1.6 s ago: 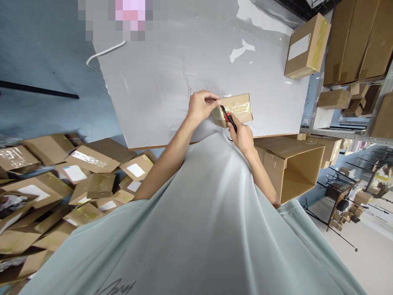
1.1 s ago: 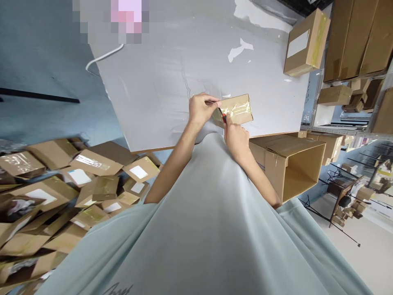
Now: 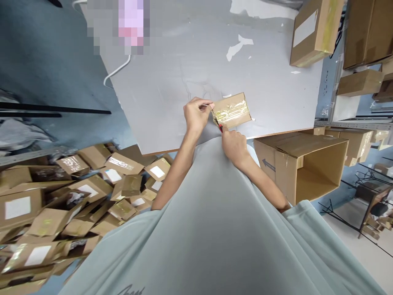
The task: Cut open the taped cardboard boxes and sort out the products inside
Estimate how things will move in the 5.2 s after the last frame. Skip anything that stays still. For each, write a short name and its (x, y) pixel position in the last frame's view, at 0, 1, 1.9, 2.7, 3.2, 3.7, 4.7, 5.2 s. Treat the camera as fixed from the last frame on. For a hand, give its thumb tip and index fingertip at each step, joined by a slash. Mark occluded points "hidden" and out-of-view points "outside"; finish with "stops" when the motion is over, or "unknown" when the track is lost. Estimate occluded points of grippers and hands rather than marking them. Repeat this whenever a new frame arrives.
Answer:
small taped cardboard box: (232, 112) (231, 107) (230, 111) (231, 112) (225, 111) (209, 117) (234, 115) (234, 113)
red and black utility knife: (220, 127) (252, 110) (250, 113) (252, 118) (264, 111) (232, 108) (233, 121) (231, 118)
left hand: (212, 105)/(214, 104) (244, 111)/(243, 105) (249, 119)/(248, 107) (250, 121)/(249, 109) (238, 121)/(234, 104) (201, 123)/(188, 109) (225, 123)/(217, 104) (223, 124)/(217, 102)
right hand: (227, 136)/(225, 129) (253, 114)/(251, 104) (252, 121)/(254, 107) (254, 124)/(255, 120) (257, 114)/(256, 114) (231, 111)/(232, 118) (232, 123)/(234, 121) (229, 120)/(234, 118)

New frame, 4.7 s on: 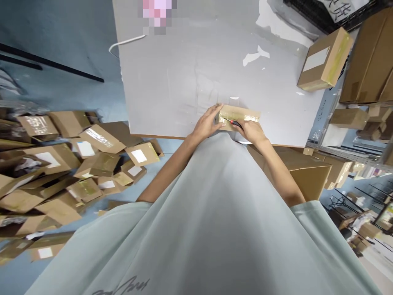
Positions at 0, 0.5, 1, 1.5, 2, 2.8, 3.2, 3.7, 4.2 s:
small taped cardboard box: (238, 119) (237, 117) (236, 117) (235, 116) (230, 116) (241, 118) (244, 116) stops
red and black utility knife: (235, 124) (234, 121) (248, 121) (260, 122) (275, 120) (262, 118) (263, 117) (250, 125) (240, 123)
left hand: (226, 125)/(223, 104) (225, 124)/(224, 103) (226, 122)/(221, 101) (226, 121)/(217, 101) (221, 121)/(210, 100) (229, 122)/(228, 107) (234, 119)/(234, 104) (234, 106)/(235, 102) (237, 106)/(237, 105)

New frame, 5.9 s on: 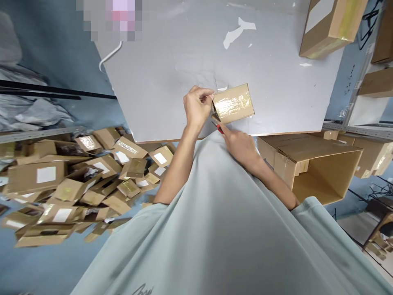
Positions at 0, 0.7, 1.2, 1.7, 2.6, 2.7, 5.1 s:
small taped cardboard box: (233, 104) (231, 103) (231, 105) (232, 105) (232, 104) (233, 106) (223, 104)
red and black utility knife: (220, 128) (256, 104) (254, 104) (253, 105) (253, 104) (254, 108) (272, 105)
left hand: (217, 93)/(215, 92) (249, 117)/(248, 99) (248, 119)/(249, 102) (250, 119)/(251, 103) (251, 117)/(250, 102) (251, 119)/(250, 103) (199, 95)/(200, 96)
right hand: (229, 136)/(222, 123) (257, 113)/(256, 99) (251, 120)/(257, 98) (253, 120)/(257, 98) (250, 120)/(258, 99) (251, 121)/(258, 101) (244, 102)/(244, 100)

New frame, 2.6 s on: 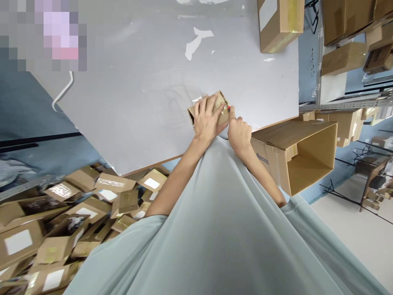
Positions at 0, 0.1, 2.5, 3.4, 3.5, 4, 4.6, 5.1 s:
small taped cardboard box: (210, 112) (212, 114) (201, 114) (203, 119) (203, 120) (200, 111) (205, 117) (215, 105)
red and black utility knife: (230, 109) (232, 112) (250, 104) stops
left hand: (232, 120)/(227, 106) (232, 122)/(227, 107) (174, 111)/(176, 112) (199, 135)/(206, 128) (200, 135)/(206, 129) (193, 135)/(200, 122) (190, 131)/(178, 106) (210, 109)/(202, 91)
right hand: (232, 123)/(233, 102) (233, 125)/(234, 104) (221, 108)/(222, 106) (215, 114)/(201, 98) (214, 111)/(199, 99) (203, 92)/(198, 89) (213, 125)/(210, 110) (227, 119)/(228, 117)

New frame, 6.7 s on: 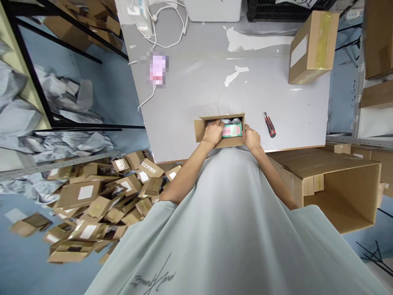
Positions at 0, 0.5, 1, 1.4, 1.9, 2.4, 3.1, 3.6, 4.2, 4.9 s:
green and pink product box: (230, 129) (226, 132) (224, 134) (223, 136) (193, 138) (109, 156) (89, 154) (179, 156) (255, 184) (239, 163)
left hand: (219, 130)/(224, 127) (222, 135)/(225, 130) (220, 135)/(226, 127) (217, 137)/(223, 130) (215, 132)/(207, 126) (197, 131)/(197, 124) (187, 113)/(172, 88) (190, 76)/(206, 98) (219, 105)/(221, 100) (227, 98)/(217, 91)
right hand: (244, 132)/(244, 128) (237, 134)/(235, 134) (236, 133)/(233, 129) (237, 133)/(234, 129) (231, 107)/(230, 97) (198, 92)/(206, 71) (212, 111)/(215, 120) (209, 149)/(219, 140) (246, 148)/(231, 153) (234, 145)/(242, 125)

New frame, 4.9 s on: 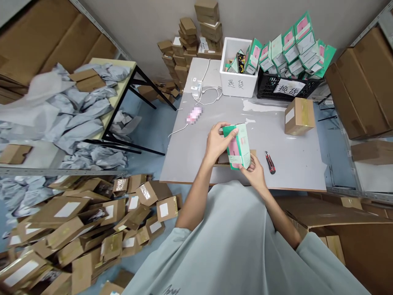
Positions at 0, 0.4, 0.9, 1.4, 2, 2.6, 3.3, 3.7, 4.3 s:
left hand: (237, 129)/(231, 126) (225, 125)/(232, 127) (236, 129)/(233, 124) (235, 125)/(228, 120) (231, 129)/(232, 127) (238, 131)/(232, 124) (227, 130)/(232, 132) (234, 130)/(228, 127) unknown
right hand: (237, 166)/(245, 153) (249, 165)/(241, 163) (252, 159)/(248, 151) (245, 161)/(250, 146) (251, 161)/(243, 160) (240, 163)/(248, 149) (249, 162)/(241, 164) (237, 166)/(248, 149) (248, 166)/(242, 164)

